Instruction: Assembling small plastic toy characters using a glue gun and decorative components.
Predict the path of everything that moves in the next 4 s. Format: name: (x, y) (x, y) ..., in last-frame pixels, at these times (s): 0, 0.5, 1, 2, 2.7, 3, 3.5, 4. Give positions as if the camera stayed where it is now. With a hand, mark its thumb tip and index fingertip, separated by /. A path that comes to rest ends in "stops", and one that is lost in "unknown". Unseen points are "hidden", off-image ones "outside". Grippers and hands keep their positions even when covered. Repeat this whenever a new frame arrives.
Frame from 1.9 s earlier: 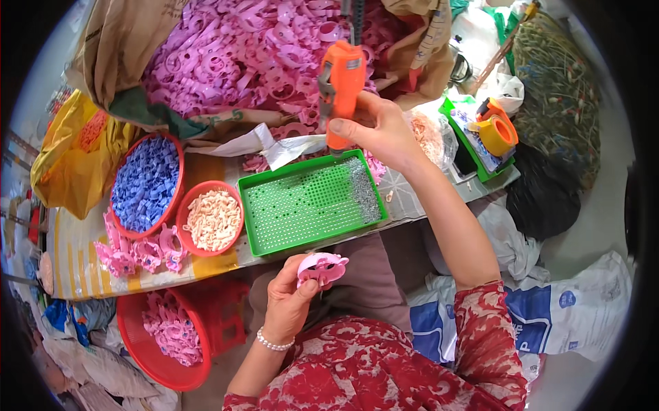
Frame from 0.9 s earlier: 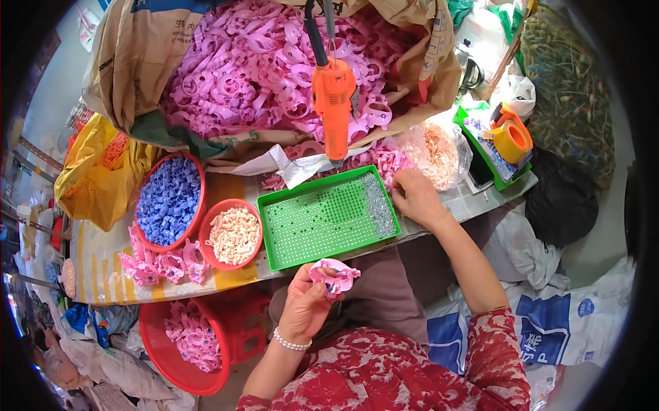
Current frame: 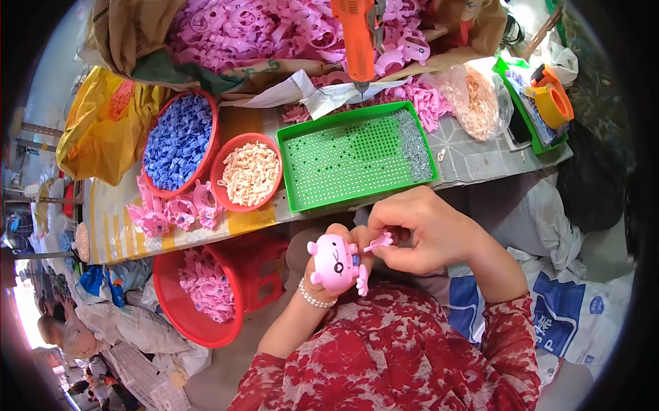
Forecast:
pink toy character shell: (335, 262) (331, 264) (331, 259) (343, 255) (342, 242) (341, 243) (337, 244) (343, 246)
small pink toy arm: (379, 242) (370, 240) (361, 239) (366, 238) (366, 228) (366, 229) (366, 234) (370, 234)
left hand: (301, 262)/(344, 243) (298, 265)/(343, 245) (305, 252)/(346, 232) (321, 254)/(360, 238) (338, 250)/(355, 235) (340, 250)/(352, 232) (334, 251)/(353, 234) (325, 242)/(354, 230)
right hand: (386, 247)/(387, 237) (367, 255)/(368, 242) (365, 250)/(353, 230) (370, 252)/(379, 247) (369, 245)/(374, 242) (366, 249)/(374, 245) (368, 249)/(379, 245) (372, 250)/(382, 246)

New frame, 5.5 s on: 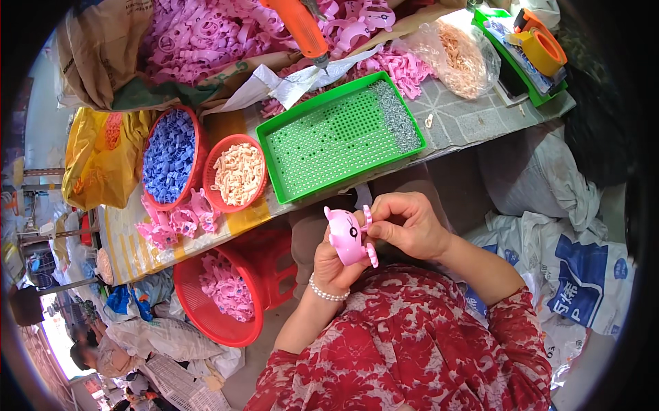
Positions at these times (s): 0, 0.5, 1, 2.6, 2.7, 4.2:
pink toy character shell: (347, 236) (341, 236) (364, 222) (358, 229) (360, 228) (362, 212)
left hand: (335, 237)/(349, 218) (322, 239)/(350, 224) (346, 234)/(351, 201) (347, 237)/(348, 216) (348, 236)/(350, 215) (363, 228)/(354, 196)
right hand: (370, 230)/(375, 230) (366, 232)/(369, 227) (371, 219)/(370, 214) (374, 227)/(374, 223) (375, 226)/(377, 221) (374, 236)/(361, 188)

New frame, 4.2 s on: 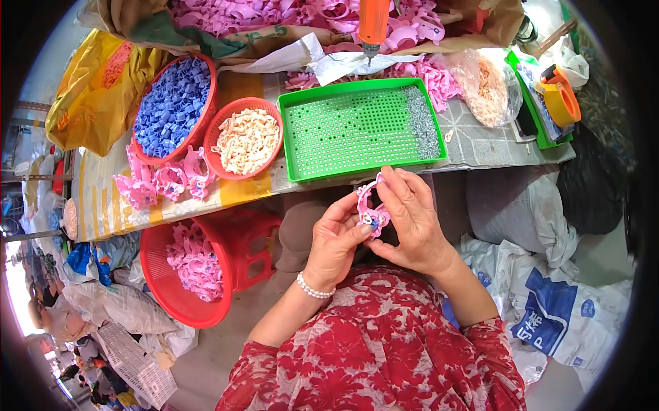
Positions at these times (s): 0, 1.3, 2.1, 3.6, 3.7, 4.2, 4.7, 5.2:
orange electric screwdriver: (374, 21) outside (478, 131) (461, 186) (459, 186) (460, 181) (482, 138) (496, 102)
pink toy character shell: (373, 208) (363, 197) (382, 191) (383, 201) (383, 201) (380, 202) (373, 199) (340, 182)
left hand: (371, 224)/(364, 191) (355, 215)/(356, 193) (377, 212)/(368, 185) (387, 220)/(379, 194) (386, 219)/(380, 195) (384, 220)/(375, 193) (361, 217)/(357, 184) (334, 200)/(327, 175)
right hand: (378, 235)/(382, 184) (407, 24)/outside (487, 234)/(439, 133) (457, 264)/(413, 182) (456, 265)/(412, 182) (467, 252)/(415, 177) (491, 200)/(432, 141) (489, 157)/(448, 107)

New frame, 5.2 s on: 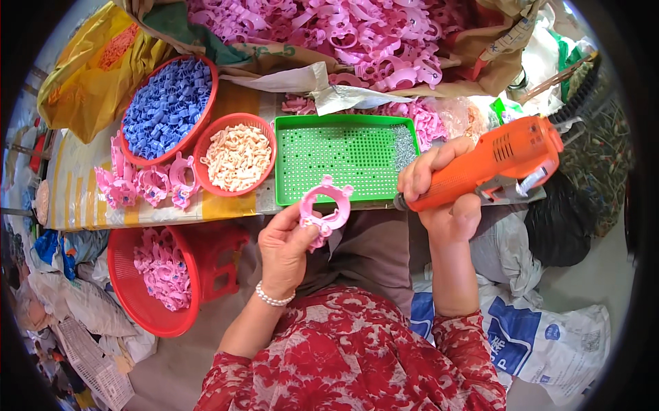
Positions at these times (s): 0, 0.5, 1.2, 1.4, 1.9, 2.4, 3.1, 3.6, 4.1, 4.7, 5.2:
orange electric screwdriver: (489, 164) (463, 117) (478, 127) (483, 129) (491, 132) (499, 138) (444, 124) (437, 124) (436, 125) (462, 132) (484, 234)
pink toy character shell: (324, 210) (357, 155) (354, 152) (356, 151) (358, 152) (355, 151) (353, 216) (364, 237) (363, 233) (372, 232) (369, 230)
left hand: (317, 226)/(312, 201) (337, 163)/(350, 154) (331, 154)/(342, 150) (330, 153)/(343, 149) (336, 151)/(346, 149) (333, 150)/(344, 149) (336, 225)/(341, 205) (346, 244)/(352, 225) (347, 241)/(353, 223) (361, 246)/(360, 229) (369, 245)/(363, 221)
right hand: (474, 208)/(441, 156) (426, 132)/(412, 119) (441, 139)/(424, 122) (445, 143)/(425, 123) (453, 143)/(434, 128) (469, 155)/(443, 124) (404, 136)/(403, 132) (398, 136)/(399, 129) (398, 137)/(400, 129) (423, 142)/(417, 137) (461, 305)/(428, 217)

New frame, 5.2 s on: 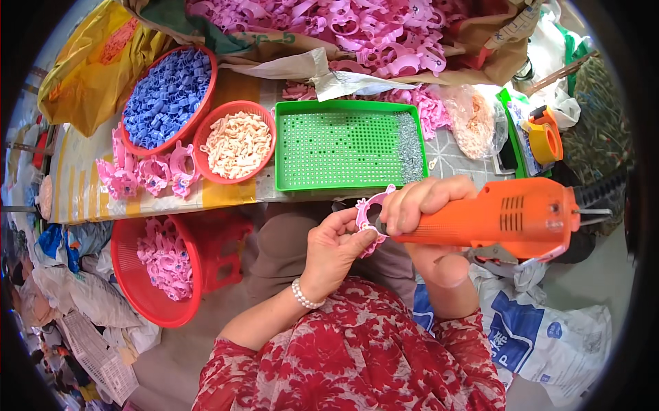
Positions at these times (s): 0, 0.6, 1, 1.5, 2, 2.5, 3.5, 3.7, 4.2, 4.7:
orange electric screwdriver: (489, 218) (458, 210) (451, 224) (451, 211) (469, 61) (438, 15) (395, 14) stops
pink toy character shell: (372, 218) (367, 219) (365, 218) (366, 223) (355, 223) (315, 226) hidden hidden hidden hidden
left hand: (372, 232)/(365, 208) (371, 232)/(364, 207) (369, 234)/(364, 213) (369, 232)/(365, 211) (345, 238)/(336, 202) (313, 237)/(318, 214) (157, 270)/(147, 285) (163, 253)/(142, 268) (203, 83)/(179, 54) outside
right hand: (465, 295)/(431, 202) (441, 266)/(410, 195) (421, 278)/(403, 208) (409, 264)/(402, 202) (435, 70)/(430, 66) (410, 24)/(425, 24) (477, 114)/(483, 99) (467, 132)/(471, 119) (440, 169)/(439, 172) (429, 169)/(429, 173)

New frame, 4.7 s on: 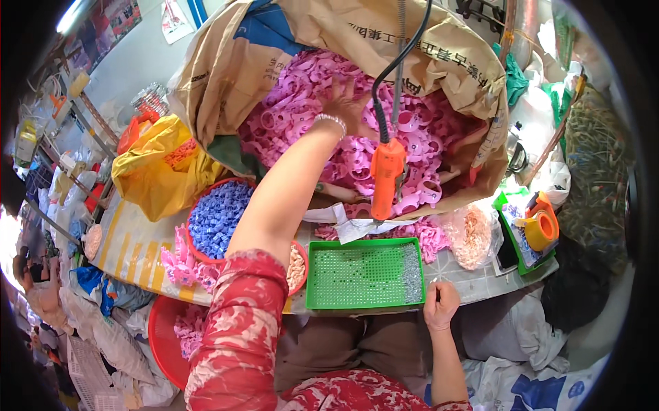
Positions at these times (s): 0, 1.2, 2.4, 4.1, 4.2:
pink toy character shell: hidden (324, 199) (283, 264) (293, 276) (295, 276)
left hand: (366, 135)/(371, 90) (316, 184)/(313, 140) (273, 273)/(274, 241) (275, 280)/(285, 254) (278, 282)/(287, 255)
right hand: (434, 285)/(434, 289) (437, 283)/(437, 288) (449, 279)/(444, 283) (310, 293)/(312, 288) (312, 292)/(314, 287)

